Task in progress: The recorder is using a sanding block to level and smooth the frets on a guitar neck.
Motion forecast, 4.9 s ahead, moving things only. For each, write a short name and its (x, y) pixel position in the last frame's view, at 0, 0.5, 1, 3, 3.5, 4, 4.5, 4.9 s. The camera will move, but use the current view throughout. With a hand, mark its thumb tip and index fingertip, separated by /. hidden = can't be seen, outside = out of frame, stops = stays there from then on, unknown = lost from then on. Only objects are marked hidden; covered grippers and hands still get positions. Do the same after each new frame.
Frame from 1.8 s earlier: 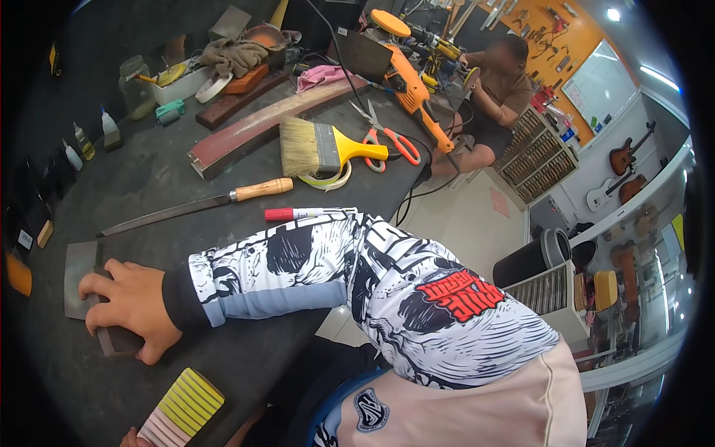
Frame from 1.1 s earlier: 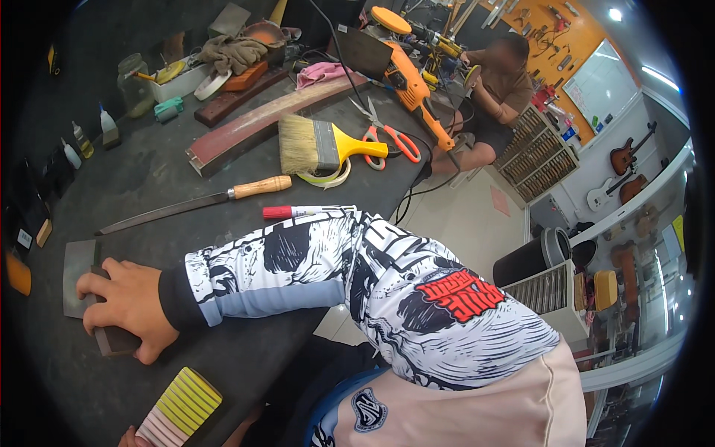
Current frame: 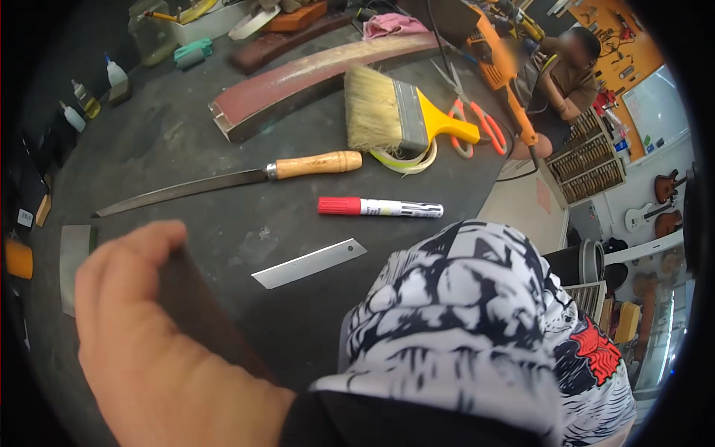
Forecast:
dark brown sanding block: (199, 307) (174, 277) hidden (129, 321) (112, 311) stops
left hand: outside/(295, 417) outside/(142, 435) outside/(144, 430) (144, 418)/(136, 410) (145, 434)/(140, 418) stops
right hand: (200, 393)/(167, 341) (177, 356)/(151, 301) (195, 369)/(150, 329) (158, 325)/(97, 311) (147, 345)/(93, 309) (162, 356)/(94, 321) (157, 351)/(92, 319) unknown

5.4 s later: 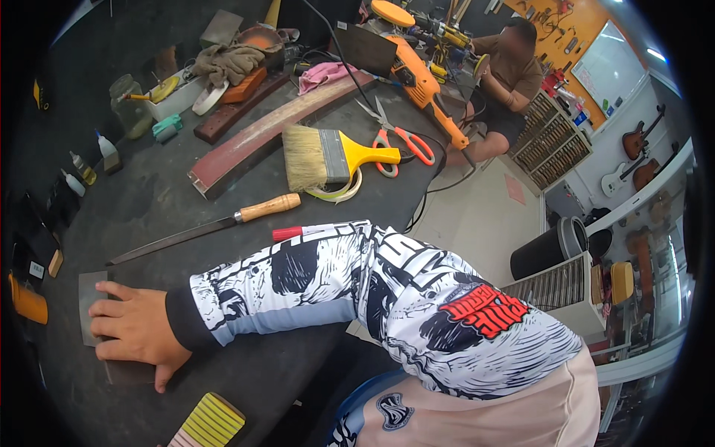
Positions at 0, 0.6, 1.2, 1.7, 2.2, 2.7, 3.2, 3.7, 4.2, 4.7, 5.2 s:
dark brown sanding block: (125, 349) (112, 329) (117, 336) (119, 346) (120, 346) (118, 347) (116, 346) (118, 354) (116, 361) (119, 365) (125, 376)
left hand: outside/(158, 445) outside outside outside outside outside outside outside outside stops
right hand: (165, 385)/(104, 354) (78, 264)/(93, 297) (98, 334)/(92, 314) (86, 313)/(97, 328) (87, 308)/(97, 328) (89, 296)/(96, 326) (88, 297)/(93, 322) (88, 318)/(96, 332) (89, 328)/(94, 328) (95, 350)/(90, 328) (158, 389)/(121, 397)

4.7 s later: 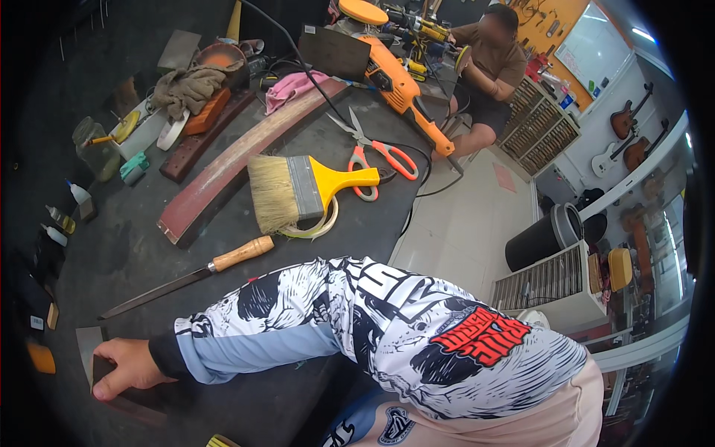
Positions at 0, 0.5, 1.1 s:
dark brown sanding block: (125, 401) (132, 410) (139, 386)
right hand: (101, 390)/(92, 366) (165, 418)/(132, 431) (163, 393)/(117, 389)

